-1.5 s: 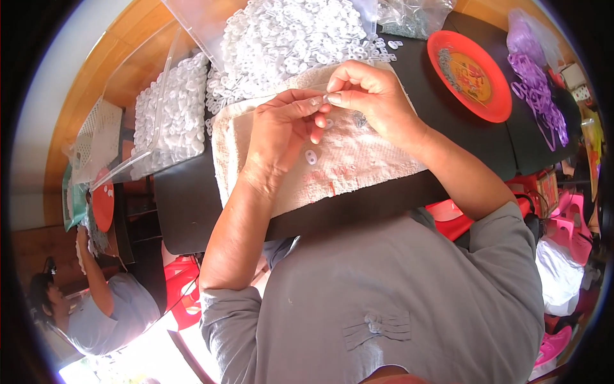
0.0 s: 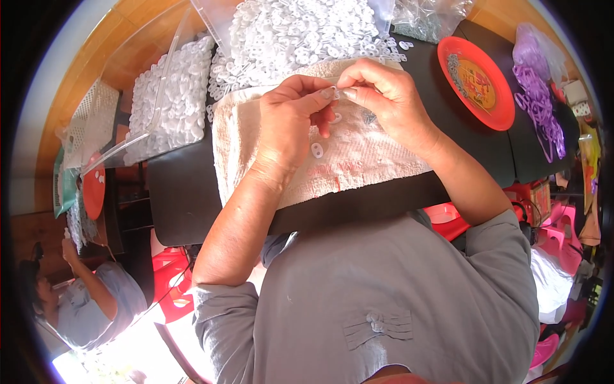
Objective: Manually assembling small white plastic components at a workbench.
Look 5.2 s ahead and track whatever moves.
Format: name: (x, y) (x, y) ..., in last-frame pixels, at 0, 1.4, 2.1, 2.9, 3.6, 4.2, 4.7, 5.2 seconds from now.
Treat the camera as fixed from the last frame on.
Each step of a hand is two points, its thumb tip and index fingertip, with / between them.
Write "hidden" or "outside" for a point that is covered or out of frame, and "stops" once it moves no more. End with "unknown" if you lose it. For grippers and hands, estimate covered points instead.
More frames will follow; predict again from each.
small white plastic oval piece: (336, 92) (335, 90) (330, 93) (320, 82) (334, 86) (333, 92) (321, 89) (317, 84)
left hand: (329, 90)/(329, 88) (329, 90)/(328, 89) (327, 92)/(328, 95) (312, 81)/(313, 82) (325, 86)/(329, 88) (329, 92)/(332, 94) (319, 87)/(320, 90) (311, 84)/(314, 87)
right hand: (350, 91)/(348, 87) (350, 84)/(351, 82) (341, 92)/(340, 97) (340, 120)/(344, 114) (348, 82)/(349, 81) (345, 88)/(345, 94) (344, 84)/(344, 88) (339, 118)/(345, 112)

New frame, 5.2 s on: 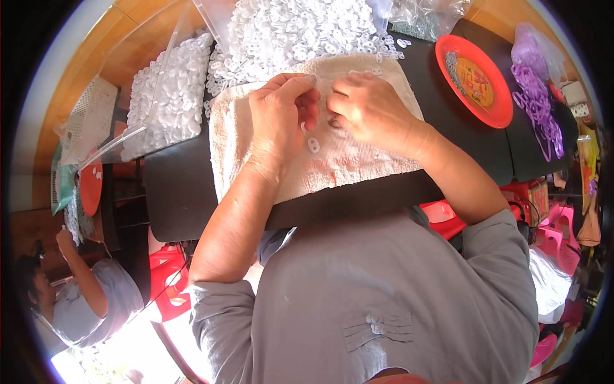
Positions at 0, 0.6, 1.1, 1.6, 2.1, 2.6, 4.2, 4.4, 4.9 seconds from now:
small white plastic oval piece: (314, 80) (326, 84) stops
white plastic oval piece with holes: (332, 113) (344, 74) (341, 76) (343, 72) stops
left hand: (308, 79)/(311, 82) (320, 82)/(323, 85) stops
right hand: (336, 114)/(341, 108) (347, 72)/(347, 79) (346, 74)/(346, 81) (349, 70)/(348, 77) (345, 74)/(347, 80) (349, 71)/(348, 74) (351, 69)/(345, 66) (351, 71)/(342, 62) unknown

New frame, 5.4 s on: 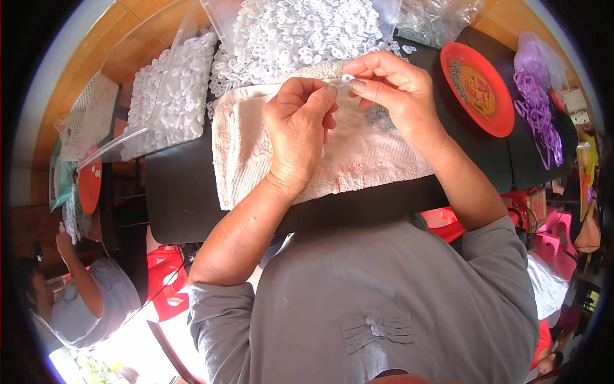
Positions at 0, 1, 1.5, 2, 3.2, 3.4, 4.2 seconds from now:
small white plastic oval piece: (335, 88) (347, 96) (353, 108) (357, 115) (347, 121) (345, 118) (353, 105)
white plastic oval piece with holes: (348, 79) (348, 90) (351, 102) (352, 110) (343, 119) (341, 117) (351, 100)
left hand: (329, 88)/(329, 93) (347, 102)/(339, 83) (361, 122)/(356, 92) (364, 125)/(354, 104) (362, 132)/(350, 115) (360, 130)/(349, 116) (364, 117)/(355, 93)
right hand: (356, 83)/(349, 71) (363, 85)/(358, 92) (362, 97)/(362, 109) (363, 99)/(364, 114) (353, 111)/(352, 125) (352, 109)/(351, 123) (362, 93)/(365, 108)

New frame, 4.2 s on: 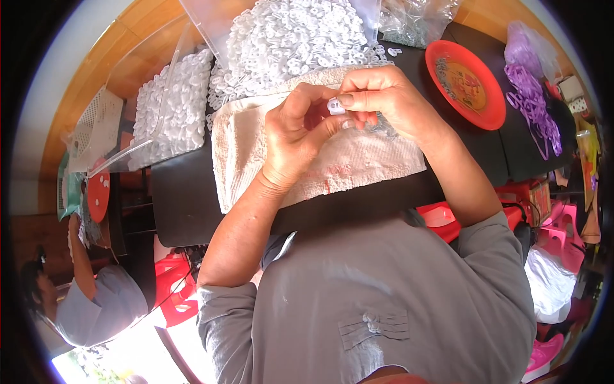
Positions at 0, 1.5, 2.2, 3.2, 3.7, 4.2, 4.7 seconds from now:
small white plastic oval piece: (336, 109) (300, 153) hidden (349, 113) (341, 106) (324, 108) (369, 77)
white plastic oval piece with holes: (335, 106) (348, 88) (347, 88) (347, 88) (347, 88) (347, 88) hidden
left hand: (347, 120)/(337, 99) (299, 153)/(296, 149) (297, 156)/(293, 149) (343, 110)/(347, 116) (334, 105)/(338, 108) (321, 105)/(322, 108) (363, 85)/(361, 79)
right hand: (343, 98)/(348, 112) (356, 81)/(357, 79) (367, 114)/(365, 109) (358, 112)/(352, 100) (350, 109)/(347, 101) (366, 49)/(365, 53) (377, 71)/(377, 74)

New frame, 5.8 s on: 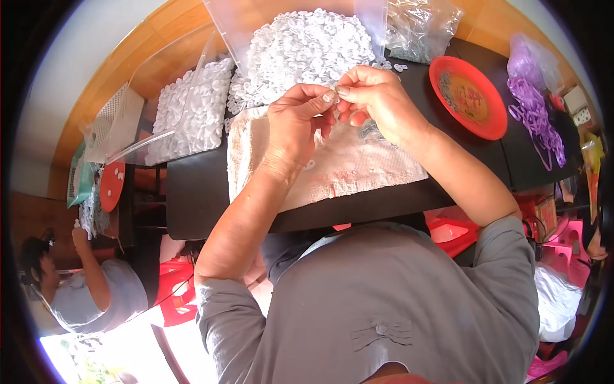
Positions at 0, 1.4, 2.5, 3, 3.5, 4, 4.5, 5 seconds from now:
small white plastic oval piece: (335, 93) (342, 108) (339, 108) (334, 102) (334, 102) (331, 104) (331, 101) (334, 106)
left hand: (330, 94)/(330, 95) (338, 106)/(338, 105) (335, 109)/(338, 106) (327, 103)/(328, 101) (328, 103)/(329, 102) (330, 104)/(329, 104) (324, 101)/(323, 100) (330, 105)/(332, 108)
right hand: (342, 89)/(340, 93) (342, 97)/(341, 94) (344, 99)/(339, 94) (346, 98)/(344, 94) (348, 99)/(345, 95) (347, 102)/(341, 101) (342, 97)/(340, 97) (345, 102)/(342, 104)

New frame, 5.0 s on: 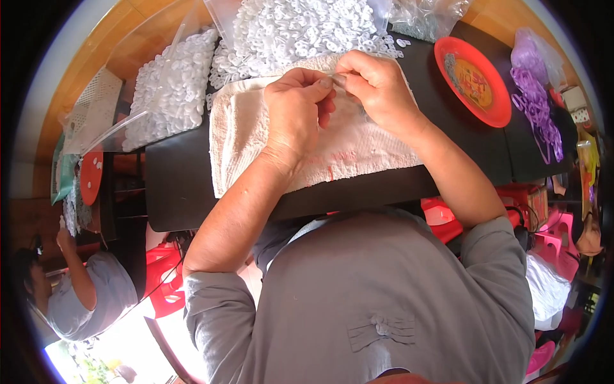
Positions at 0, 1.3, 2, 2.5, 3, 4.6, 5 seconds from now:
left hand: (328, 79)/(330, 83) (295, 60)/(297, 60) (299, 62)/(303, 64) (298, 61)/(303, 65) (300, 60)/(311, 64) (299, 57)/(303, 57) (285, 53)/(292, 55)
right hand: (345, 77)/(341, 78) outside outside/(208, 377) outside (493, 367)/(473, 362) (329, 117)/(321, 114) (304, 132)/(310, 121)

